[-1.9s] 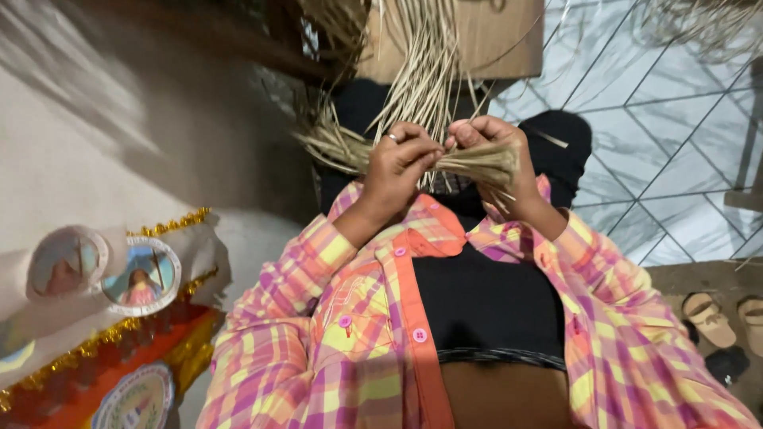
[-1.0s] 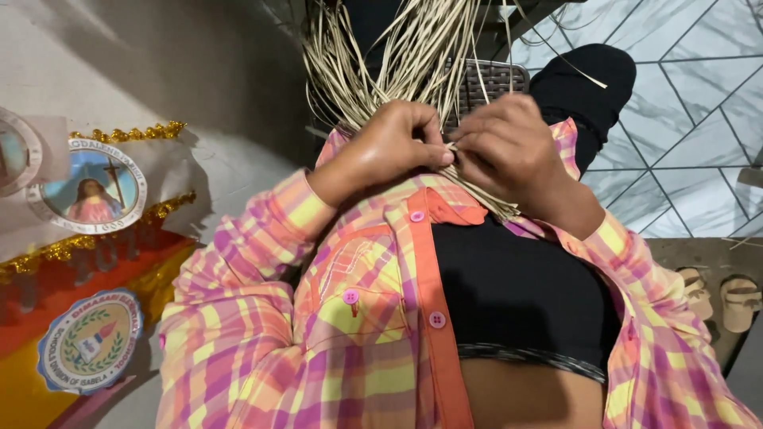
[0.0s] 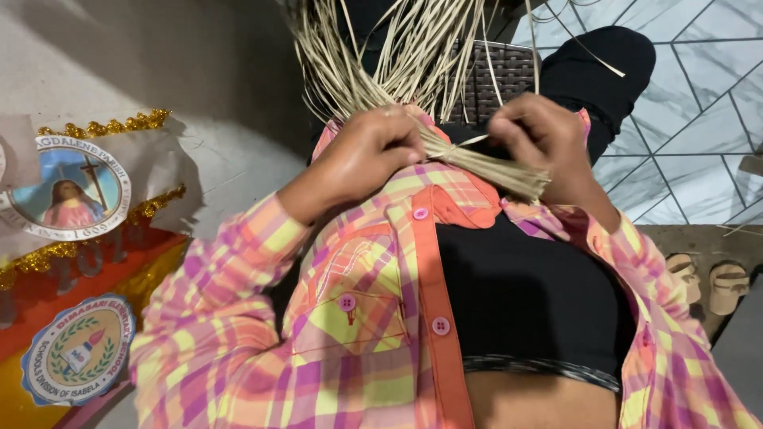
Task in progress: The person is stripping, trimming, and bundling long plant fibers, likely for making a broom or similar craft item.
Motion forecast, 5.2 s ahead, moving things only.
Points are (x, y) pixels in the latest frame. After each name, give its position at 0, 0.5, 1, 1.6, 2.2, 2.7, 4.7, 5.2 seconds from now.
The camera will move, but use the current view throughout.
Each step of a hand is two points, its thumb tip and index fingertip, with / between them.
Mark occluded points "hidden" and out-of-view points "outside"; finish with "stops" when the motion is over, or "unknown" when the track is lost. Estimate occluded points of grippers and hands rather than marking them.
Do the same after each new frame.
bundle of dried plant fibers: (381, 117) (374, 119) (370, 114) (380, 114) (379, 113) (378, 122) hidden (655, 177)
left hand: (422, 157)/(420, 155) (456, 157)/(469, 152) (451, 147)/(453, 143) (453, 163)/(446, 159) (444, 153)/(445, 156) (416, 166)/(444, 119) (426, 19)/outside (351, 36)/(333, 22)
right hand: (494, 119)/(493, 126) (502, 177)/(493, 176) (455, 162)/(455, 138) (451, 161)/(459, 159) (445, 157)/(454, 154) (464, 161)/(471, 172) (686, 187)/(684, 185) (641, 172)/(656, 165)

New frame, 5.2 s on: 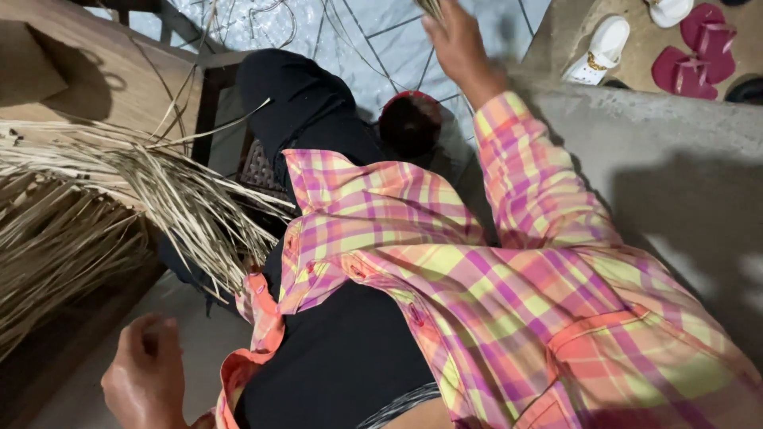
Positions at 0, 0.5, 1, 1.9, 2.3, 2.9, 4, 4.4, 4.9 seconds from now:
bundle of dried plant fibers: (432, 10) (408, 55) (399, 5) (430, 56) stops
long bundle of dried plant fibers: (137, 167) (137, 167) (137, 167) (137, 167) (137, 167) (137, 167) (127, 137) (144, 133) (85, 151)
left hand: (166, 321)/(162, 321) (205, 319)/(191, 315) (224, 319)/(216, 306) (237, 327)/(228, 314) (242, 317)/(233, 307) (198, 332)/(186, 324) (223, 146)/(233, 142) (169, 157)/(150, 156) (154, 160)/(135, 161)
right hand: (425, 18)/outside (422, 85)/(422, 67) (422, 11)/outside (448, 136)/(441, 139) (457, 138)/(453, 139) (423, 103)/(423, 102) (164, 164)/(102, 103) (171, 135)/(169, 118) (99, 150)/(92, 137)

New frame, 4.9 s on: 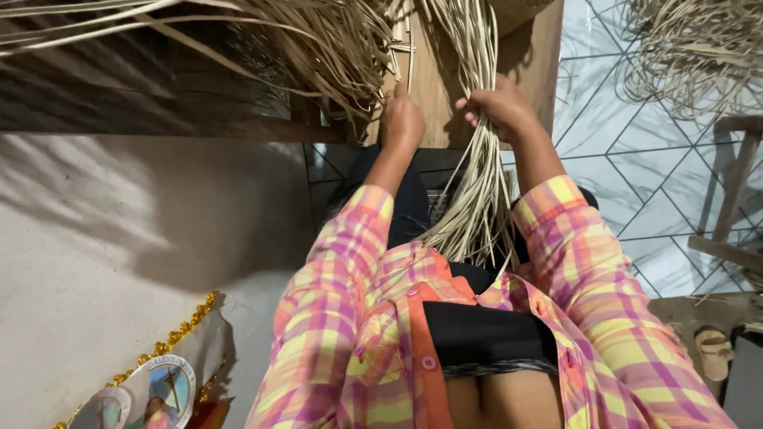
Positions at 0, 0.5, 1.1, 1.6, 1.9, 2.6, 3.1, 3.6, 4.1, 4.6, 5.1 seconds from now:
long bundle of dried plant fibers: (483, 105) (462, 91) (481, 81) (554, 122) (678, 190) (549, 248) (511, 191) (539, 185) (516, 183) (483, 195) (466, 197)
left hand: (412, 106)/(402, 87) (444, 98)/(443, 97) (489, 27)/(492, 31) (553, 41)/(555, 35) (620, 113)/(626, 102) (544, 181)/(561, 189) (523, 161)/(530, 153) (562, 165)/(583, 102) (533, 158)/(515, 158) (491, 189)/(468, 180) (446, 145)/(441, 153)
right hand: (469, 102)/(469, 88) (448, 97)/(471, 83) (500, 99)/(500, 72) (610, 220)/(607, 210) outside (648, 268)/(652, 263) (659, 223)/(642, 203) (597, 164)/(592, 150) (523, 142)/(524, 150) (478, 161)/(456, 137) (451, 167)/(450, 169)

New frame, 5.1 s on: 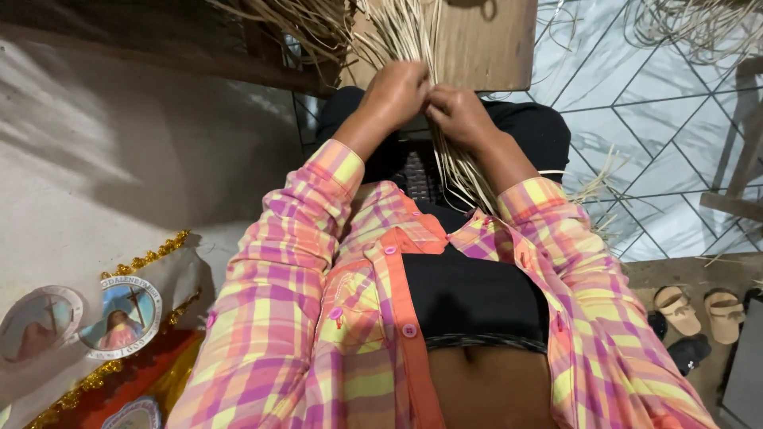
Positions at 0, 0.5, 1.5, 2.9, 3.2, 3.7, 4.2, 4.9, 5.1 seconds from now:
long bundle of dried plant fibers: (441, 137) (443, 131) (438, 129) (443, 113) (446, 125) (444, 128) (446, 119) (444, 126) (443, 128)
left hand: (421, 83)/(416, 93) (415, 87)/(434, 49) (432, 95)/(433, 105) (433, 72)/(441, 69) (443, 87)/(431, 98) (434, 71)/(436, 85) (404, 82)/(410, 86) (430, 74)/(427, 91) (426, 87)/(421, 97)
right hand: (429, 109)/(429, 111) (433, 93)/(444, 106) (433, 90)/(440, 85) (455, 75)/(461, 82) (479, 49)/(456, 49) (424, 100)/(430, 85) (450, 72)/(454, 88) (429, 92)/(431, 88) (431, 93)/(436, 99)

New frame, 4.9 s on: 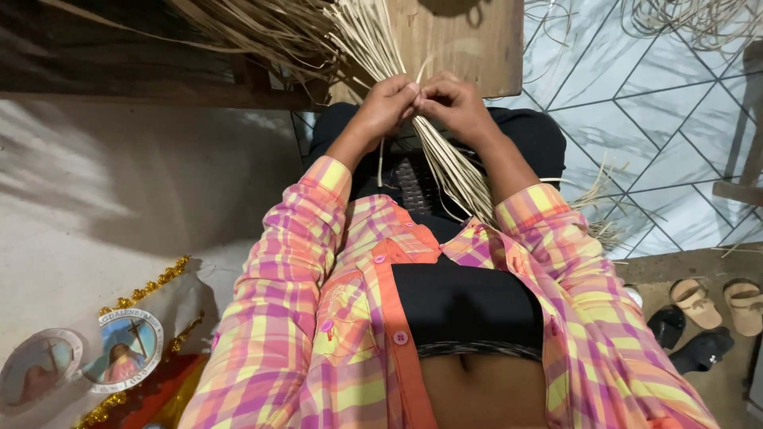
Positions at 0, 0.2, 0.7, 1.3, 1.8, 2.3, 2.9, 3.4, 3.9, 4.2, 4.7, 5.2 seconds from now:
long bundle of dried plant fibers: (432, 137) (431, 139) (432, 134) (432, 140) (455, 141) (457, 79) (426, 20) outside outside (459, 10) (439, 65) (427, 127)
left hand: (417, 85)/(415, 102) (414, 98)/(409, 108) (426, 97)/(417, 94) (412, 102)/(409, 105) (451, 116)/(450, 116) outside outside (408, 62)/(392, 38) (435, 91)/(418, 66) (409, 55)/(384, 41) (404, 47)/(394, 25) (386, 58)/(365, 51)
right hand: (416, 104)/(418, 100) (418, 104)/(423, 110) (430, 93)/(429, 96) (423, 104)/(431, 106) (427, 155)/(453, 114) (484, 207)/(489, 169) (473, 108)/(491, 65) outside outside (455, 53)/outside (453, 83)/(449, 52) (563, 211)/(581, 164)

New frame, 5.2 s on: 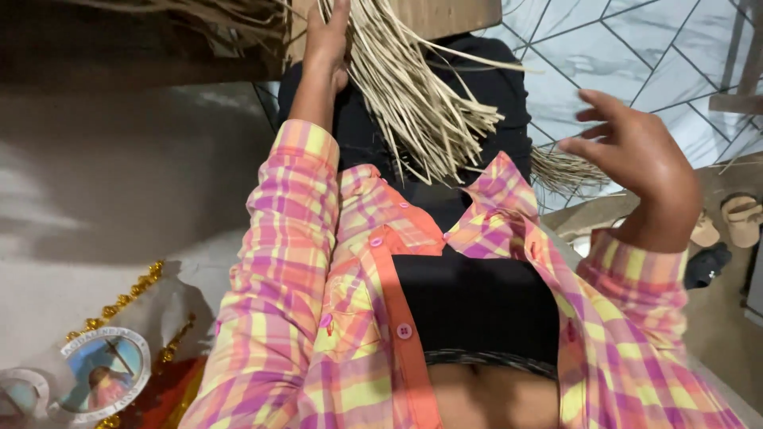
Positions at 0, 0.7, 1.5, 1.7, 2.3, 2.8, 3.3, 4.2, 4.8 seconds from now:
long bundle of dried plant fibers: (399, 77) (452, 46) (514, 121) stops
single plant fiber strand: hidden hidden (453, 116) (453, 116) (521, 98) (668, 222) (592, 237) (385, 112) (371, 119)
left hand: (343, 4)/(319, 0) (426, 16)/(416, 24) (437, 89)/(418, 72) (442, 94)/(428, 77) (435, 95)/(432, 59) (445, 82)/(511, 37) (598, 315)/(639, 281) (359, 190)/(360, 199) (346, 153)/(344, 151)
right hand: (560, 150)/(575, 95) (591, 91)/(593, 75) (452, 170)/(446, 163) (463, 170)/(448, 144) (551, 112)/(553, 101) (646, 300)/(664, 257) outside (424, 84)/(419, 89) (402, 112)/(382, 99)

